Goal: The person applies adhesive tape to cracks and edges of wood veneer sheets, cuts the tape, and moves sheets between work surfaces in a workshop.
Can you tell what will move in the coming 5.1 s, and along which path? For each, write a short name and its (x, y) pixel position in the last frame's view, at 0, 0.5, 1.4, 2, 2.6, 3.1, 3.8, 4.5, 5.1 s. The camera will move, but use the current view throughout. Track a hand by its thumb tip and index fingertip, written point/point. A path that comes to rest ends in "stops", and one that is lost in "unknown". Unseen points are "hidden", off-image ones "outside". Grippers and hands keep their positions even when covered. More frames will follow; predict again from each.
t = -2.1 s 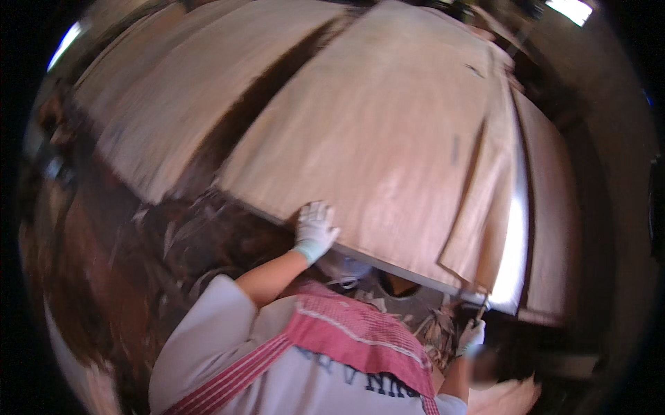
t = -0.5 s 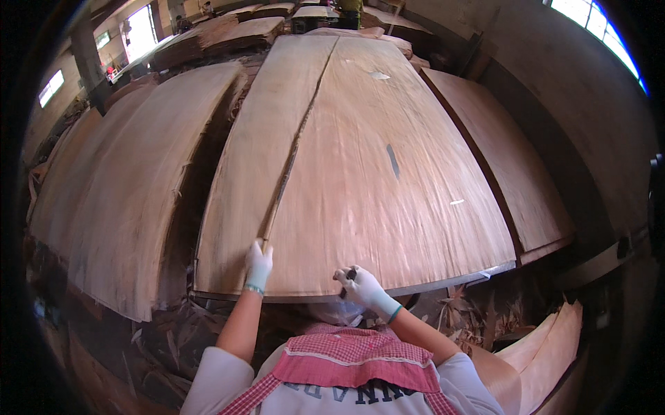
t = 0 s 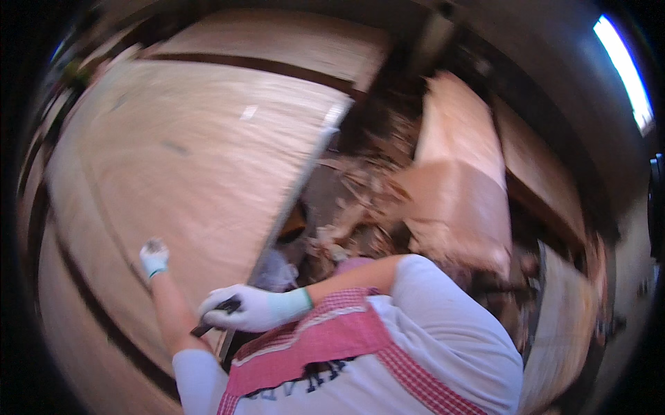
black utility knife: (216, 315) (351, 202) (488, 276) (472, 169) (484, 168) (491, 170) (480, 195) (420, 88) (393, 51)
thin reddish veneer sheet: (459, 140) (459, 140) (459, 140) (492, 110) (490, 105) (488, 114) (479, 103) (373, 27) (319, 35)
left hand: (153, 236)/(154, 233) (185, 183)/(189, 179) (329, 146)/(333, 146) (415, 133)/(417, 139) (462, 123)/(457, 133) (455, 131)/(452, 136) (452, 54)/(451, 55) outside (312, 6)/(302, 7)
right hand: (213, 314)/(206, 313) (365, 216)/(361, 208) (497, 265)/(496, 271) (471, 171)/(476, 173) (482, 168)/(486, 167) (489, 169)/(493, 168) (480, 193)/(483, 196) (430, 77)/(423, 84) (387, 42)/(386, 44)

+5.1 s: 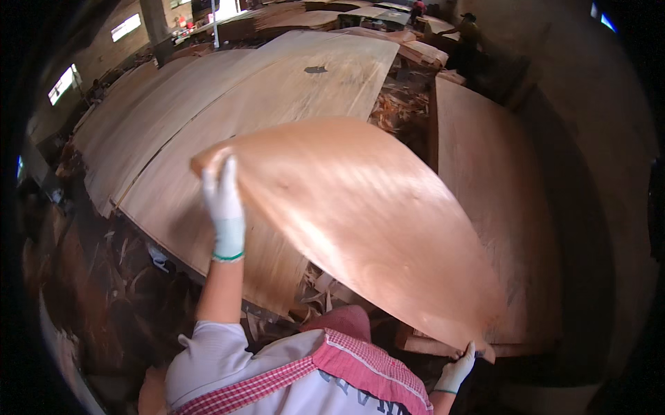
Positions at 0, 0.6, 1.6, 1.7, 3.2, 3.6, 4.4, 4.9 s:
black utility knife: (457, 356) (451, 226) (345, 35) (342, 38) (323, 86) (303, 126) (330, 93) (334, 58)
thin reddish veneer sheet: (364, 218) (298, 182) (302, 50) (297, 61) (299, 114) (287, 121) (308, 106) (310, 95)
left hand: (232, 159)/(232, 149) (209, 135)/(199, 133) (218, 105)/(211, 109) (250, 108)/(246, 113) (304, 116)/(294, 118) (291, 157)/(283, 158) (303, 108)/(295, 109) (313, 95)/(305, 93)
right hand: (475, 339)/(471, 339) (461, 205)/(459, 209) (335, 19)/(332, 21) (331, 26)/(328, 28) (327, 85)/(325, 87) (310, 123)/(307, 122) (333, 91)/(332, 90) (336, 58)/(334, 58)

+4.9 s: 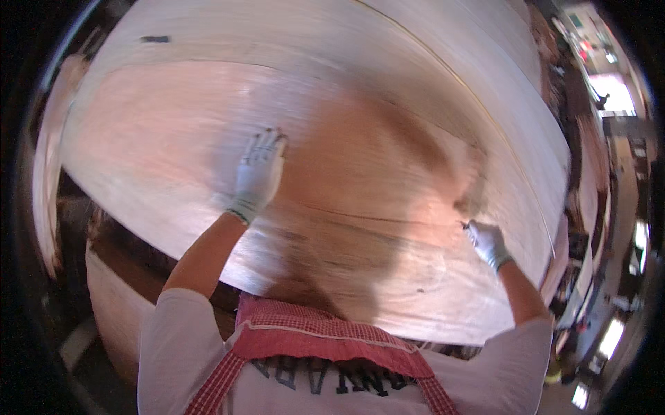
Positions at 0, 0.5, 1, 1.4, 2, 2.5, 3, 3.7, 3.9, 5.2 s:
black utility knife: (465, 226) (383, 185) (148, 108) (240, 102) (398, 133) (447, 208) (492, 196) (500, 212) (539, 240) hidden
thin reddish veneer sheet: (301, 150) (188, 115) (172, 95) (193, 124) (302, 145) (338, 161) (345, 158) (409, 138) (400, 126) (165, 41)
left hand: (280, 157)/(282, 136) (138, 126)/(128, 119) (128, 130)/(117, 114) (147, 125)/(141, 111) (295, 113)/(296, 98) (430, 209)/(439, 193) (430, 211)/(438, 193) (441, 243)/(444, 213) (435, 278)/(447, 242) (171, 95)/(217, 95)
right hand: (465, 230)/(467, 226) (381, 195)/(388, 188) (127, 130)/(129, 125) (238, 108)/(246, 102) (403, 140)/(409, 139) (448, 218)/(454, 220) (485, 197)/(486, 199) (497, 223)/(508, 215) (529, 238)/(526, 234) unknown

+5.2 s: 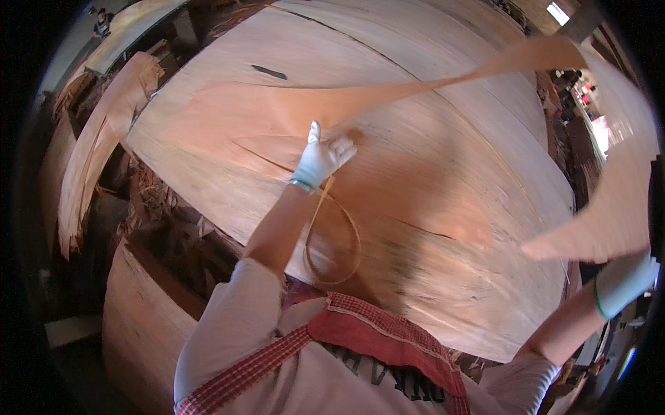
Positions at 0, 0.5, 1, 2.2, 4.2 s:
black utility knife: hidden (562, 289) (513, 297) (550, 274) (529, 220)
thin reddish veneer sheet: (400, 91) (403, 91) (544, 155) (525, 164) (530, 150)
left hand: (318, 122)/(343, 134) (212, 63)/(212, 67) outside (541, 186)/(536, 189) (615, 272)/(620, 268)
right hand: (620, 185)/(633, 162) (538, 285)/(540, 275) (504, 295)/(503, 289) (555, 269)/(552, 269) (530, 225)/(526, 225)

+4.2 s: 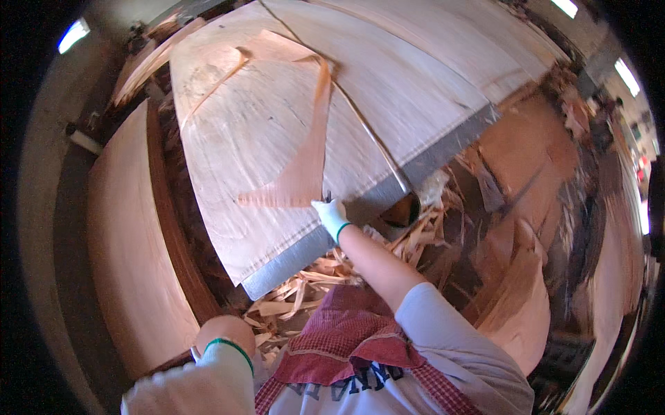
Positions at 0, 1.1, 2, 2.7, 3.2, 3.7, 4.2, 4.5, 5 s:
black utility knife: (327, 199) (477, 73) (473, 114) (459, 104) (471, 145) (441, 93) (470, 115) (464, 118) (464, 118)
thin reddish veneer sheet: (317, 73) (428, 40) (424, 63) (416, 61) (419, 63) (415, 59) (409, 55) (406, 55) (375, 38)
left hand: outside (437, 29)/(431, 25) (436, 92)/(429, 82) (434, 87)/(433, 81) (443, 90)/(437, 81) (444, 98)/(438, 81) (442, 91)/(434, 82) (428, 65)/(421, 70) (342, 38)/(336, 40)
right hand: (313, 201)/(323, 208) (472, 73)/(471, 76) (470, 116)/(473, 119) (461, 107)/(464, 112) (473, 146)/(476, 148) (448, 96)/(448, 96) (474, 119)/(473, 118) (467, 120)/(466, 117) (466, 120)/(465, 118)

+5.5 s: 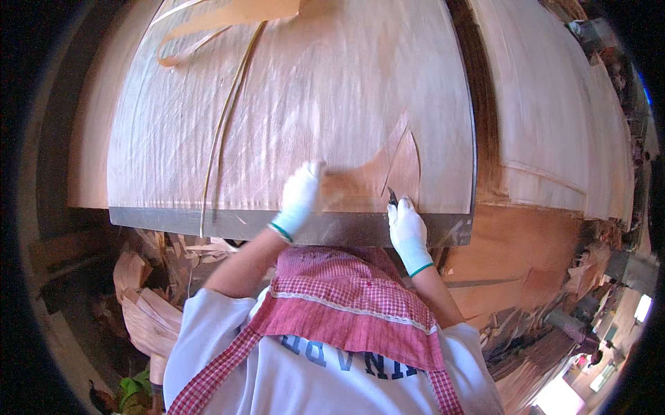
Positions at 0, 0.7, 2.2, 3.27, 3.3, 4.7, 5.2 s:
black utility knife: (393, 197) (413, 191) (360, 301) (363, 327) (362, 327) (268, 224) hidden
small curved veneer offcut: (359, 179) (225, 310) hidden hidden hidden hidden hidden
strip of white adhesive tape: hidden hidden hidden (422, 329) (416, 329) hidden (159, 338)
left hand: (329, 182)/(315, 163) (201, 290)/(200, 287) (307, 259)/(309, 252) (346, 342)/(348, 331) (339, 341)/(343, 330) (244, 218)/(241, 220) (120, 365)/(121, 365)
right hand: (391, 206)/(402, 203) (406, 198)/(416, 204) (355, 300)/(358, 295) (364, 331)/(367, 324) (362, 331)/(366, 325) (257, 223)/(268, 213) (237, 240)/(240, 234)

